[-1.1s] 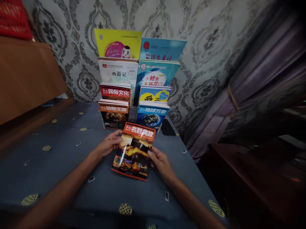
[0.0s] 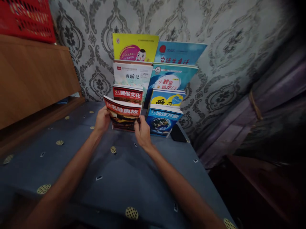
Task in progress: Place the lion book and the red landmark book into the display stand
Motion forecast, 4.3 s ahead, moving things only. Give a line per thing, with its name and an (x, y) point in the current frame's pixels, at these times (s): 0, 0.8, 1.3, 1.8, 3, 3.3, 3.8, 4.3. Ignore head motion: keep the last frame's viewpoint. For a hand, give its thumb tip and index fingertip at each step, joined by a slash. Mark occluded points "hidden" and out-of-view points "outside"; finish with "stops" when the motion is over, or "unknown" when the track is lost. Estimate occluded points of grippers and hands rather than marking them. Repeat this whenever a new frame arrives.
left hand: (111, 114)/(115, 108) (114, 109)/(117, 105) (113, 110)/(117, 104) (115, 110)/(117, 107) (115, 111)/(112, 104) (116, 110)/(116, 94) (116, 109)/(119, 98) (117, 110)/(119, 99)

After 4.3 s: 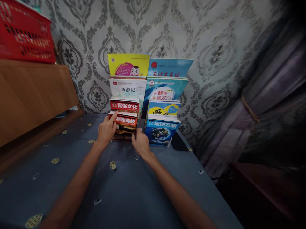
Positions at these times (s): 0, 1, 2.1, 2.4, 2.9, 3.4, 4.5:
left hand: (114, 122)/(116, 111) (112, 123)/(116, 113) (112, 123)/(117, 113) (114, 123)/(116, 112) (114, 127)/(111, 118) stops
right hand: (134, 134)/(134, 134) (134, 128)/(134, 125) (135, 128)/(133, 129) (136, 128)/(133, 129) (133, 133)/(134, 125) stops

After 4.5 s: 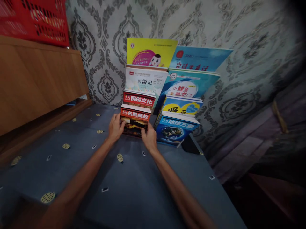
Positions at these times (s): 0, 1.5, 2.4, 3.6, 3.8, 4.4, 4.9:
left hand: (124, 121)/(123, 113) (139, 113)/(137, 105) (124, 123)/(122, 113) (105, 99)/(117, 97) (108, 99)/(120, 97) (118, 106)/(124, 102) (118, 107)/(125, 103)
right hand: (143, 128)/(143, 121) (138, 147)/(137, 135) (141, 135)/(144, 124) (140, 131)/(151, 121) (139, 125)/(151, 116) (138, 117)/(144, 112) (140, 117)/(144, 112)

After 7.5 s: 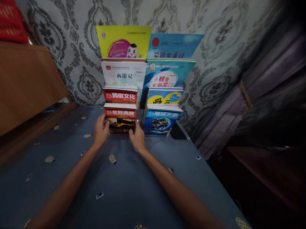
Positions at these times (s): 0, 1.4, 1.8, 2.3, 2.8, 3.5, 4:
left hand: (109, 120)/(109, 113) (108, 126)/(109, 118) (107, 126)/(109, 119) (107, 126)/(109, 118) (109, 114)/(107, 108) (106, 106)/(108, 107) (103, 106)/(109, 109)
right hand: (130, 129)/(132, 119) (130, 129)/(134, 118) (130, 129)/(134, 118) (131, 130)/(133, 119) (133, 116)/(136, 106) (127, 111)/(136, 103) (130, 111)/(131, 112)

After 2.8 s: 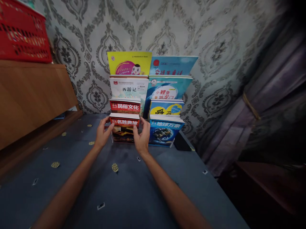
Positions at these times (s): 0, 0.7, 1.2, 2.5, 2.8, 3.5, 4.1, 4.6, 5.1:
left hand: (114, 123)/(112, 117) (112, 116)/(114, 116) (110, 115)/(114, 118) (110, 115)/(114, 121) (111, 123)/(113, 118) (116, 135)/(112, 122) (106, 132)/(108, 121) (111, 134)/(113, 123) (110, 142)/(112, 133)
right hand: (136, 125)/(139, 117) (131, 120)/(140, 114) (134, 121)/(134, 121) (137, 121)/(136, 121) (134, 125)/(137, 120) (132, 137)/(138, 129) (133, 137)/(138, 129) (134, 140)/(138, 130) (138, 158)/(136, 146)

